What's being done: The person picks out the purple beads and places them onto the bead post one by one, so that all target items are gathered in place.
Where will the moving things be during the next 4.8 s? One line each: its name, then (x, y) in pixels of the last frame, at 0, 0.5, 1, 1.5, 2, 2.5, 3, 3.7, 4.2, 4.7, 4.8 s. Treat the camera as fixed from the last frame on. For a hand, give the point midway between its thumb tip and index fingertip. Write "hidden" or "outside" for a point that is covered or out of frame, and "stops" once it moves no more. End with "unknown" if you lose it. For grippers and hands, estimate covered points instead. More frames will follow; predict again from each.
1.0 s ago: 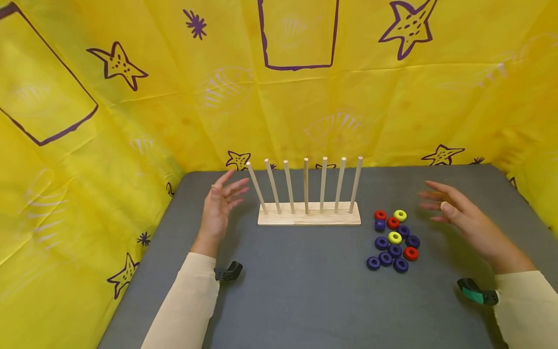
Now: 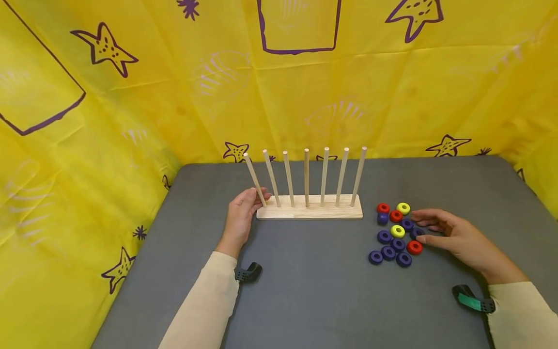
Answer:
purple bead: (417, 233) (417, 231) (419, 230) (421, 225) (424, 212) (413, 199) (400, 183) (371, 159) (356, 145) (347, 147) (347, 149)
right hand: (415, 226) (416, 229) (416, 230) (420, 226) (422, 214) (410, 202) (397, 189) (367, 163) (352, 147) (343, 149) (343, 150)

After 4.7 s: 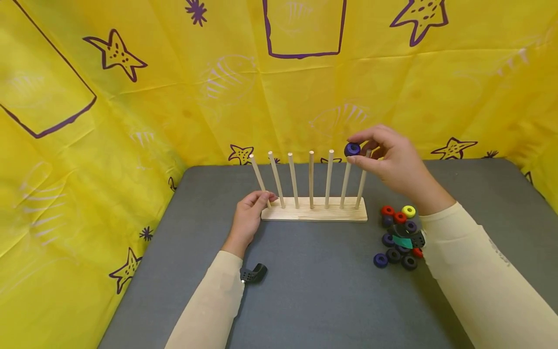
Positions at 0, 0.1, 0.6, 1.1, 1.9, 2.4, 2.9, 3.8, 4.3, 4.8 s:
purple bead: (352, 149) (351, 151) (351, 155) (342, 206) stops
right hand: (348, 151) (348, 152) (345, 157) (346, 158) (354, 157) (362, 157) (381, 166) (403, 190) (419, 197) (421, 209)

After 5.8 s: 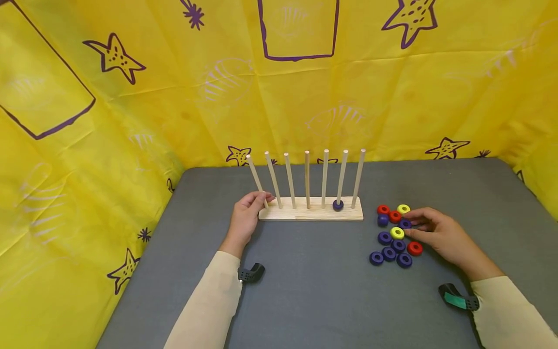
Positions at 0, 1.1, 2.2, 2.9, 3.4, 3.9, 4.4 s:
purple bead: (405, 224) (408, 220) (408, 210) (399, 206) (391, 189) (372, 169) (361, 157)
right hand: (404, 226) (407, 222) (406, 214) (396, 211) (389, 192) (370, 172) (359, 160)

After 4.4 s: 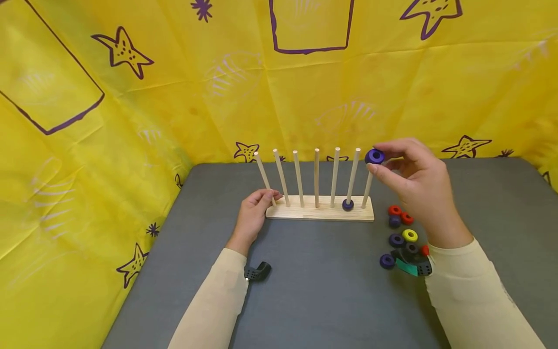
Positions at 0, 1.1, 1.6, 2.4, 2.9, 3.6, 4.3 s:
purple bead: (375, 157) (359, 150) (358, 147) (349, 200) stops
right hand: (372, 160) (355, 150) (355, 148) (359, 147) (395, 133) (412, 135) (420, 168)

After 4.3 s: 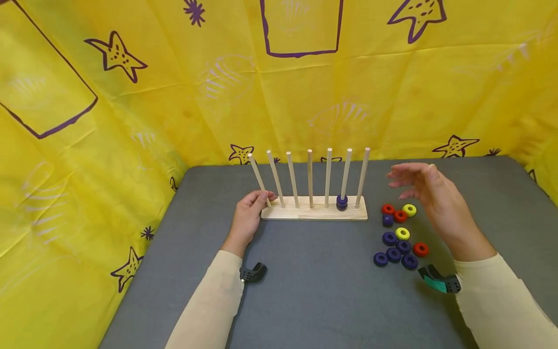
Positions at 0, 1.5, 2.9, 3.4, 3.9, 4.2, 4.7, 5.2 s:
purple bead: (387, 220) (388, 218) (390, 211) (393, 207) (392, 205) (390, 204) (395, 195) (387, 187)
right hand: (409, 167) (382, 217) (387, 215) (389, 208) (388, 208) (387, 206) (392, 198) (385, 190)

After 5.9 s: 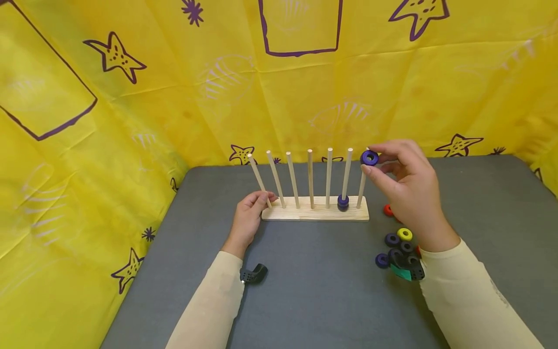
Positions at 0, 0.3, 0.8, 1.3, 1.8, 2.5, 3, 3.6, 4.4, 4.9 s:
purple bead: (369, 158) (364, 147) (360, 148) (353, 149) (352, 149) (351, 149) (350, 150) (345, 195) stops
right hand: (366, 160) (360, 149) (357, 149) (350, 149) (348, 149) (347, 149) (348, 149) (348, 150) (393, 133) (414, 160)

